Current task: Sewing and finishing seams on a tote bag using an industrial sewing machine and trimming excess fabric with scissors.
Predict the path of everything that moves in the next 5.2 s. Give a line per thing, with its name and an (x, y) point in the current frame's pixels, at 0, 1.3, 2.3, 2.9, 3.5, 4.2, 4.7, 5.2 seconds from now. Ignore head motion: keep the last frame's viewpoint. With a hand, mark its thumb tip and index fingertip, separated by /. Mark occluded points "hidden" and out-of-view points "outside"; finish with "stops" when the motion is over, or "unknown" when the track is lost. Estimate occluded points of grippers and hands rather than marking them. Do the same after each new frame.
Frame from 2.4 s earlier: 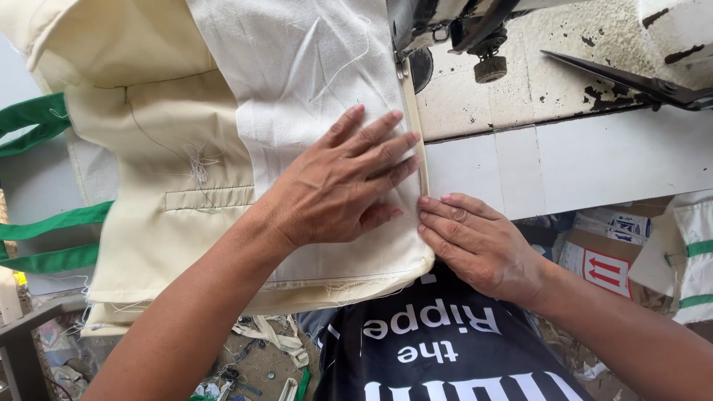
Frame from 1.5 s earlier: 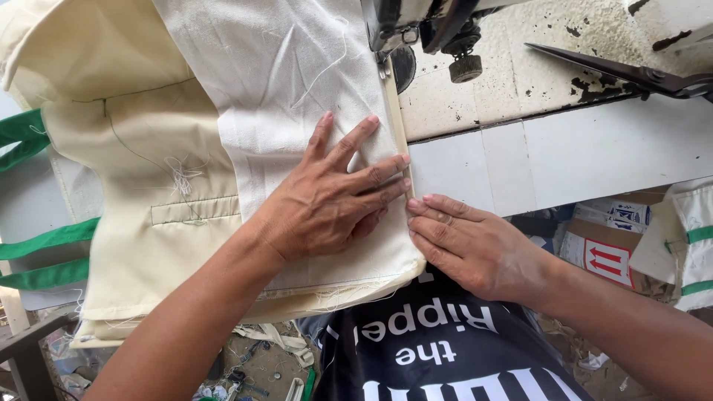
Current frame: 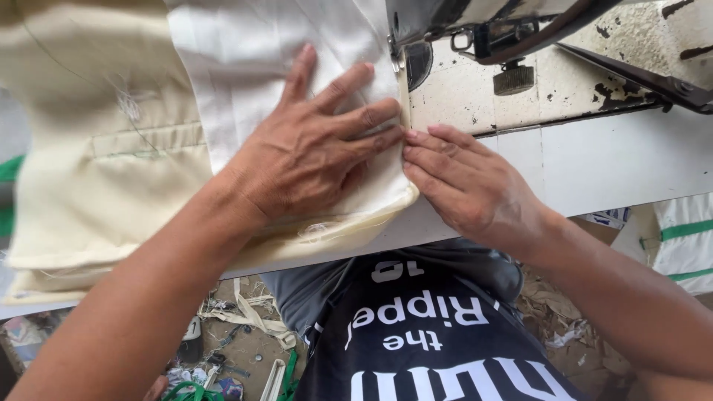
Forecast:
cream tote bag with green handles: (200, 111) (168, 83) (165, 73) (164, 71) (164, 76) (168, 58) (177, 66) (180, 59)
left hand: (381, 162)/(409, 131) (360, 158)/(379, 122) (376, 138)/(384, 129) (381, 143)/(367, 122) (384, 131)/(375, 148) (413, 129)/(393, 140) (388, 148)/(396, 103) (384, 146)/(392, 123)
right hand: (414, 178)/(399, 166) (380, 130)/(381, 125) (388, 122)/(383, 116) (401, 127)/(390, 130) (395, 125)/(390, 127) (417, 111)/(420, 129) (419, 122)/(414, 126) (420, 114)/(412, 122)

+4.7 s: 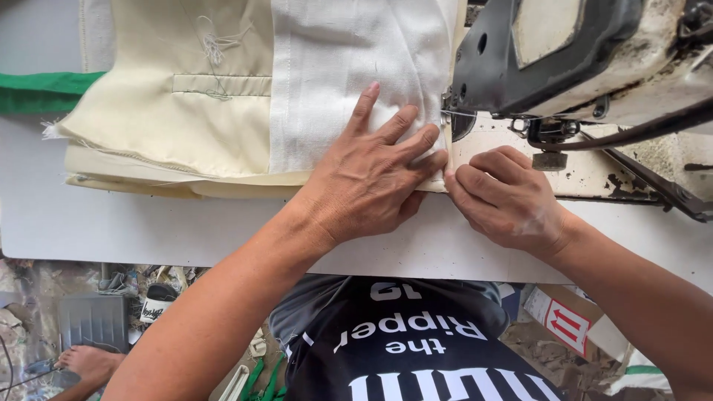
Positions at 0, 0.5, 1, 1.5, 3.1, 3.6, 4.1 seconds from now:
cream tote bag with green handles: (265, 84) (270, 79) (277, 79) (272, 53) (267, 41) (266, 38) (264, 35)
left hand: (421, 191)/(437, 155) (419, 189)/(431, 171) (417, 189)/(438, 169) (419, 184)/(436, 165) (428, 132)/(418, 144) (416, 135)/(407, 121) (429, 120)/(415, 128)
right hand: (455, 176)/(449, 178) (458, 170)/(449, 175) (450, 173)/(448, 175) (463, 182)/(445, 173) (465, 143)/(440, 127) (491, 133)/(449, 121) (472, 141)/(437, 132)

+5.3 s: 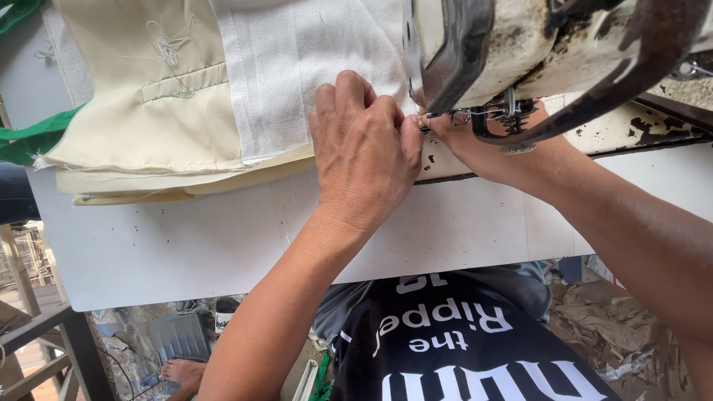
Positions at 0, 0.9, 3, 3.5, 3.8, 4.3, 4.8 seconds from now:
cream tote bag with green handles: (232, 78) (230, 95) (227, 89) (221, 85) (220, 84) (216, 72) (206, 92)
left hand: (409, 119)/(391, 136) (411, 120)/(403, 122) (395, 105)/(410, 104) (389, 104)/(399, 106) (395, 104)/(403, 104) (188, 154)/(192, 163) (185, 190)/(180, 187)
right hand: (433, 113)/(428, 120) (457, 129)/(435, 117) unknown

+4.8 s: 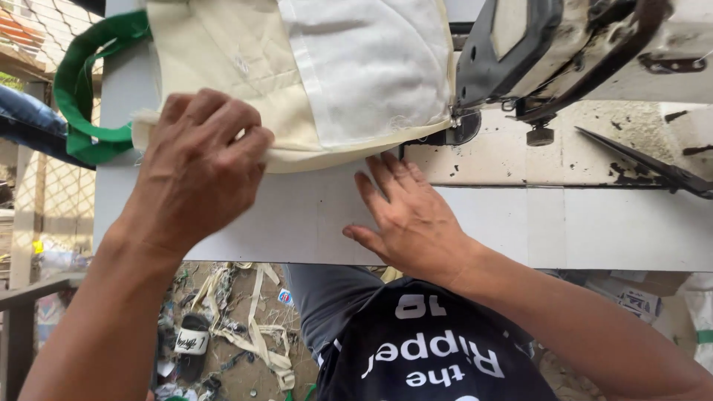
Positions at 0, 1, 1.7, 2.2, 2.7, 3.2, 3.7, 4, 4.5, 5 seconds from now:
cream tote bag with green handles: (301, 72) (247, 183) (253, 188) (254, 190) (257, 194) (254, 184) (251, 191) (252, 188) (259, 195) (259, 195)
large black scissors: (663, 170) (663, 170) (663, 170) (663, 170) (663, 170) (663, 170) (663, 170) (663, 170) (660, 170) (461, 196)
left hand: (259, 145)/(256, 141) (373, 299)/(364, 301) (432, 319)/(387, 272) (414, 284)/(401, 245) (423, 280)/(405, 240) (418, 283)/(400, 225) (437, 200)/(421, 195) (432, 195)/(430, 202) (460, 319)/(460, 316) (166, 376)/(150, 376)
right hand: (345, 232)/(360, 174) (452, 222)/(433, 226) (435, 210)/(415, 201) (434, 326)/(433, 332) (443, 191)/(432, 196) (430, 340)/(435, 339) (442, 171)/(434, 171) (452, 178)/(448, 176) (618, 167)/(622, 151) (527, 187)/(525, 180)

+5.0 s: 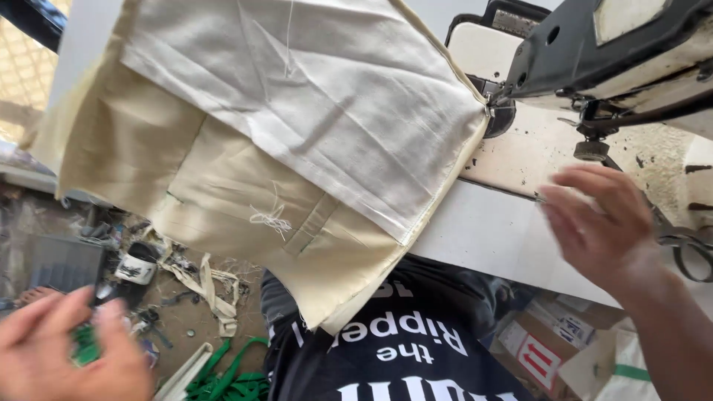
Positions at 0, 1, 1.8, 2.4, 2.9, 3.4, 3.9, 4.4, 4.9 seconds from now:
cream tote bag with green handles: (262, 134) (260, 157) (264, 156) (257, 136) (315, 169) (323, 161) (326, 160) (328, 149) (335, 126)
left hand: (105, 297)/(85, 293) (411, 226)/(398, 243) (394, 228)/(391, 252) (410, 225)/(392, 249) (464, 183)/(467, 155) (458, 188)/(479, 174) (452, 202)/(482, 182) (454, 198)/(476, 188) (453, 177)/(480, 170)
right hand: (542, 198)/(544, 190) (431, 183)/(440, 177) (432, 173)/(445, 178) (409, 226)/(413, 207) (477, 243)/(470, 238) (473, 246)/(466, 237) (471, 251)/(462, 236) (470, 255)/(460, 236) (473, 232)/(464, 215)

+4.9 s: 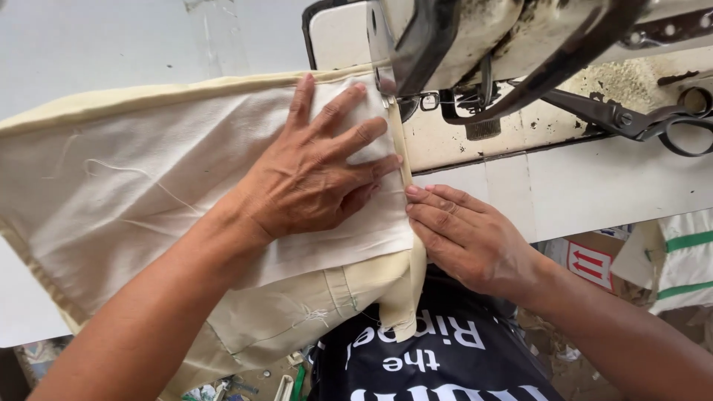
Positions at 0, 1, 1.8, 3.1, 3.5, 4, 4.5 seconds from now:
cream tote bag with green handles: (217, 212) (199, 186) (183, 176) (229, 183) (243, 182) (261, 165) (269, 158)
left hand: (375, 186)/(400, 164) (377, 169)/(381, 150) (322, 183)/(325, 195) (317, 294)/(314, 294) (325, 297)/(330, 311) (340, 291)/(346, 296) (352, 272)/(364, 280)
right hand: (419, 235)/(404, 220) (396, 160)/(389, 155) (381, 155)/(361, 162) (352, 239)/(328, 249) (357, 251)/(347, 254) (356, 242)/(360, 232) (351, 247)/(359, 241)

